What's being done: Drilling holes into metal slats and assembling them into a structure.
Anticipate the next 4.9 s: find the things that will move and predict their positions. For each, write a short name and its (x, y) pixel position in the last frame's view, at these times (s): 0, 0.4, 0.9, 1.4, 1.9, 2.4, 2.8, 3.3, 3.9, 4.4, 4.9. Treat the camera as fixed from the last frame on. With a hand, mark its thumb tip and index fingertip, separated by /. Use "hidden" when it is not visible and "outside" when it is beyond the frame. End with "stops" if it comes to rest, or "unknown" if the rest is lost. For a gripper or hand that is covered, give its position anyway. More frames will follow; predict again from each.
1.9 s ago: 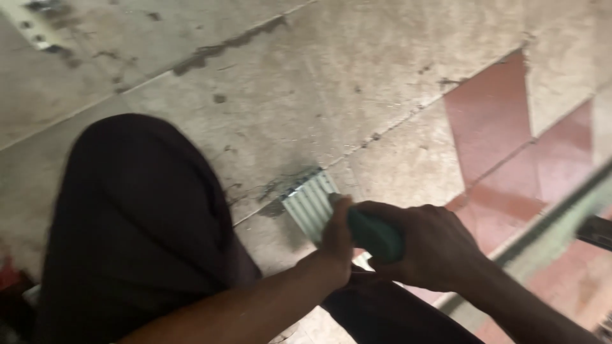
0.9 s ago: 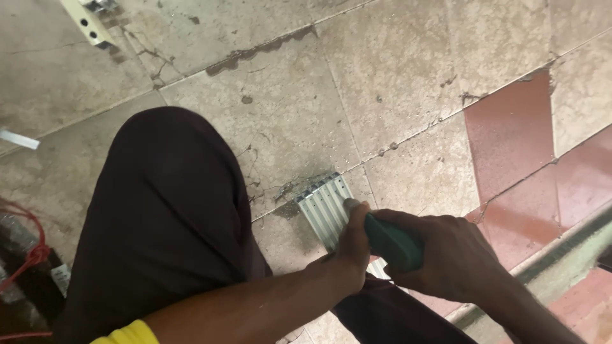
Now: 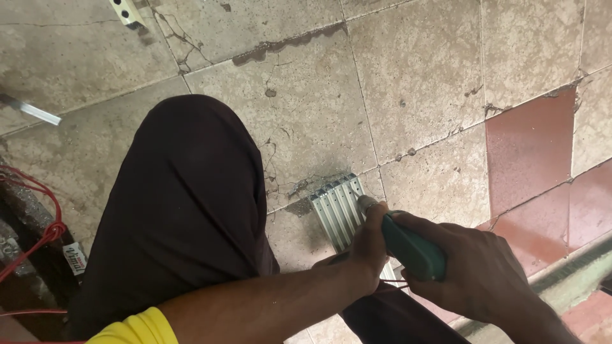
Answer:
green electric drill: (409, 245) (406, 243) (396, 246) (399, 245) (400, 245) (402, 247) (399, 246) (399, 239) (403, 255) stops
left hand: (379, 205)/(400, 223) (377, 203)/(398, 222) (369, 207)/(389, 220) (372, 206)/(393, 222) (373, 207)/(394, 224) (375, 208)/(391, 229) (374, 207)/(389, 226) (373, 202)/(392, 225) (368, 215)/(388, 227) stops
right hand: (407, 278)/(399, 215) (408, 277)/(396, 215) (382, 289)/(385, 222) (400, 282)/(388, 218) (401, 285)/(391, 220) (401, 279)/(394, 219) (398, 282)/(393, 218) (402, 275)/(388, 214) (380, 286)/(392, 229) (381, 285)/(387, 223) (381, 286)/(389, 222)

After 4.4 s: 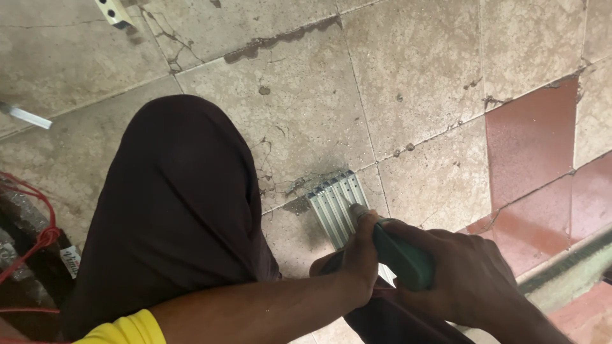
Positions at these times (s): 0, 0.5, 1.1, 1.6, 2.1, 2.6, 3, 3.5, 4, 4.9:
right hand: (382, 288)/(388, 224) (382, 288)/(389, 223) (384, 287)/(391, 223) (396, 287)/(389, 226) (400, 287)/(390, 225) (401, 283)/(391, 225) (401, 284)/(389, 225) (383, 284)/(384, 221) (382, 282)/(386, 217) (398, 281)/(388, 218)

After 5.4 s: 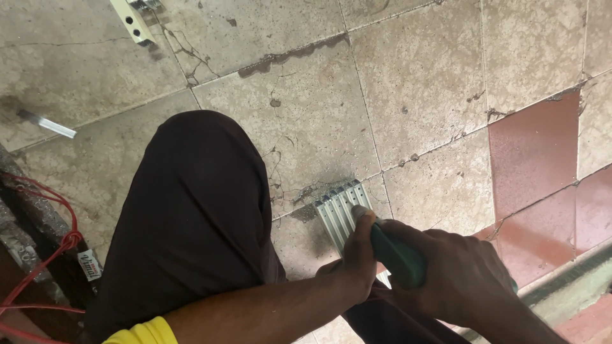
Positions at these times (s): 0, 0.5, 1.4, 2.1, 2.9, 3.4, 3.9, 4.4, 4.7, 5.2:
green electric drill: (396, 252) (396, 252) (409, 272) (397, 270) (393, 268) (391, 270) (390, 272) (391, 266) stops
left hand: (364, 212)/(383, 224) (365, 214)/(386, 224) (374, 227)/(392, 234) (367, 229)/(389, 236) (364, 227)/(385, 234) (361, 226)/(384, 241) (361, 227)/(389, 240) (360, 226)/(388, 235) (358, 224)/(384, 239) (361, 225)/(382, 236)
right hand: (377, 296)/(385, 228) (395, 290)/(389, 226) (406, 310)/(391, 241) (394, 316)/(382, 241) (383, 308)/(377, 238) (394, 309)/(376, 238) (387, 313)/(378, 242) (387, 307)/(376, 239) (384, 301)/(377, 233) (386, 305)/(379, 234)

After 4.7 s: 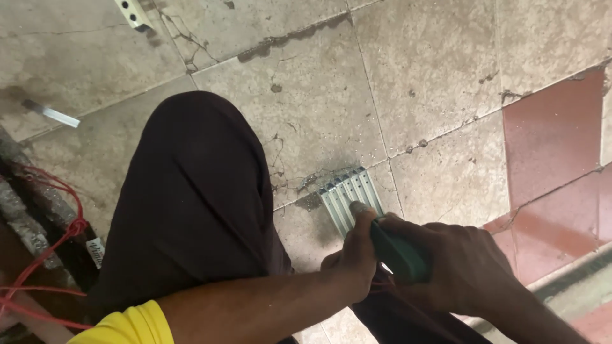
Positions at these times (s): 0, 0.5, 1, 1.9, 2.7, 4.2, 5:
green electric drill: (398, 248) (400, 251) (398, 247) (398, 248) (393, 252) (394, 245) (397, 262)
right hand: (388, 286)/(381, 218) (390, 289)/(384, 220) (394, 284)/(382, 215) (389, 286)/(381, 220) (391, 295)/(381, 226) (381, 283)/(379, 213) (401, 304)/(379, 231)

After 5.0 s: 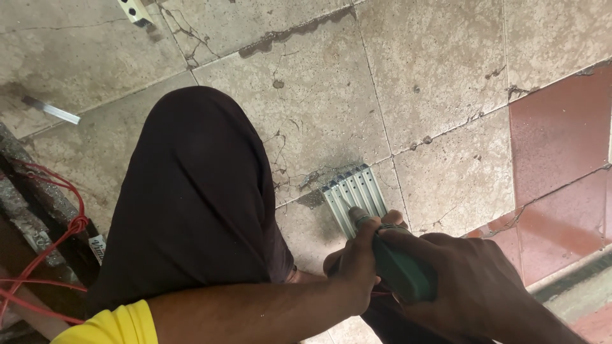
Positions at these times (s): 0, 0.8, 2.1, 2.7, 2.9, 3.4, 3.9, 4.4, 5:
green electric drill: (402, 265) (393, 264) (392, 263) (392, 264) (393, 261) (391, 258) (398, 261) stops
right hand: (406, 308)/(383, 233) (398, 303)/(375, 235) (394, 301)/(375, 236) (393, 303)/(375, 236) (396, 298)/(376, 231) (398, 297)/(376, 232) (387, 301)/(381, 231) stops

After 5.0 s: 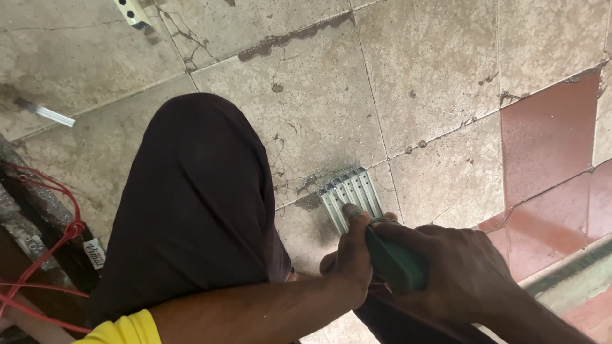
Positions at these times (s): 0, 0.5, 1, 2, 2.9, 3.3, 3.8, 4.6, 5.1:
green electric drill: (393, 257) (392, 258) (391, 255) (386, 244) (392, 277) (388, 273) stops
left hand: (362, 213)/(394, 219) (359, 215)/(391, 225) (362, 213)/(394, 221) (353, 204)/(378, 221) (368, 232)/(383, 248) (364, 227)/(393, 226) (360, 227)/(387, 236) (359, 227)/(391, 230) (357, 227)/(382, 236)
right hand: (383, 296)/(375, 225) (387, 295)/(376, 228) (388, 296)/(374, 226) (375, 288)/(371, 217) (406, 322)/(379, 248) (403, 317)/(373, 246) (403, 317)/(367, 241) (395, 316)/(367, 243) (397, 317)/(368, 242)

